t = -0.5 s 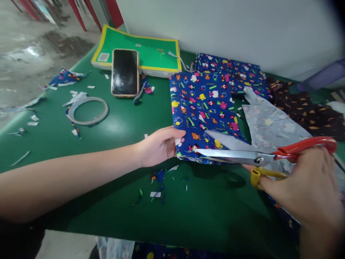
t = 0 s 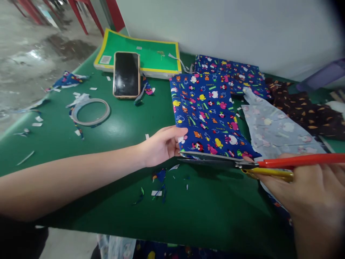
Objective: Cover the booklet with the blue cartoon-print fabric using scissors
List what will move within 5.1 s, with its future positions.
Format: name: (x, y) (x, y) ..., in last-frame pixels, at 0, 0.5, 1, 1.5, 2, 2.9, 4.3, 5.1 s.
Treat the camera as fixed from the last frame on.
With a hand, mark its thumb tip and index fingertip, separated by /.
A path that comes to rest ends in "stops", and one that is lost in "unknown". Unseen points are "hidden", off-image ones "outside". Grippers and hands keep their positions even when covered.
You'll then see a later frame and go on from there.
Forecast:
scissors with red and yellow handles: (252, 166) (247, 167) (247, 166) (249, 166) (248, 166) (264, 152) (249, 149) (255, 145)
left hand: (189, 130)/(195, 133) (189, 129)/(189, 138) (190, 130)/(190, 138) (189, 129)/(197, 133) (190, 130)/(199, 133) (192, 134)/(198, 131) (193, 167)/(196, 142) (196, 161)/(199, 138)
right hand: (254, 166)/(283, 171) (249, 169)/(271, 171) (249, 165)/(270, 167) (253, 164)/(270, 164) (249, 162)/(264, 157) (263, 156)/(276, 158) (257, 155)/(266, 157) (258, 152)/(269, 149)

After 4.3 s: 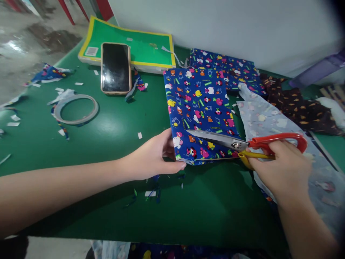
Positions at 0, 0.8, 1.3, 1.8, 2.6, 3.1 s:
scissors with red and yellow handles: (244, 146) (249, 142) (257, 134) (254, 135) (249, 135) (244, 134)
left hand: (187, 166)/(190, 140) (189, 160)/(194, 136) (170, 135)/(171, 104) (178, 156)/(193, 140) (170, 118)/(169, 107) (177, 136)/(178, 115)
right hand: (251, 151)/(260, 153) (252, 148)/(263, 145) (254, 147)/(263, 140) unknown

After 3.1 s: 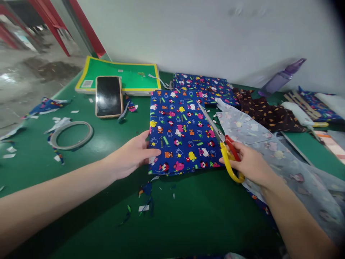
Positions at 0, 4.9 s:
booklet covered in blue cartoon-print fabric: (182, 132) (180, 145)
left hand: (164, 149)/(165, 131) (146, 146)/(148, 133)

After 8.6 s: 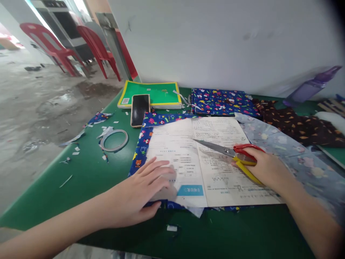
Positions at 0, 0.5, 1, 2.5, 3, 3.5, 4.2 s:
scissors with red and yellow handles: (232, 153) (253, 143) (248, 162) (235, 207) (236, 207) (236, 207) (239, 208)
left hand: (158, 201)/(172, 192) (197, 218)/(193, 209) (193, 206)/(188, 204) (191, 199)/(185, 200) (190, 195)/(188, 199) stops
right hand: (234, 160)/(238, 151) (248, 152)/(259, 144) (252, 172)/(254, 158) (258, 220)/(258, 206) unknown

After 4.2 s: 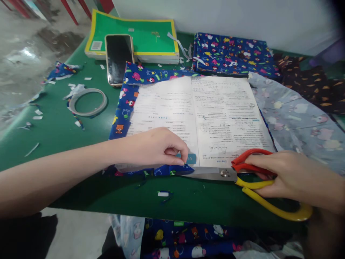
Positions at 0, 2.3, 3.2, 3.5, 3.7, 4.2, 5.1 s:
scissors with red and yellow handles: (233, 175) (276, 113) (248, 165) (237, 170) (227, 171) (215, 175) (215, 180)
booklet covered in blue cartoon-print fabric: (195, 120) (195, 122) (193, 124) (192, 124) (191, 124) (188, 125) (188, 124)
left hand: (184, 163)/(182, 166) (178, 178)/(173, 175) (177, 170)/(178, 169) (176, 170)/(178, 169) (176, 170)/(177, 169) (176, 170)/(177, 168) (177, 168)/(178, 165)
right hand: (254, 184)/(241, 171) (265, 132)/(279, 113) (266, 169)/(253, 154) (252, 180)/(242, 158) (245, 182)/(235, 161) (232, 188)/(224, 167) (229, 196)/(218, 172)

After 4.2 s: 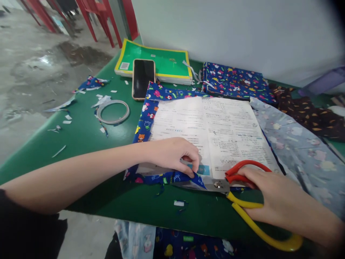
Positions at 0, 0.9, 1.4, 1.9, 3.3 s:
left hand: (194, 179)/(195, 178) (196, 177)/(195, 174) (197, 172)/(194, 169) (198, 171)/(193, 167) (196, 168)/(194, 164)
right hand: (243, 202)/(234, 180) (240, 209)/(228, 184) (244, 215)/(234, 194) (244, 212)/(234, 194) (254, 230)/(236, 186)

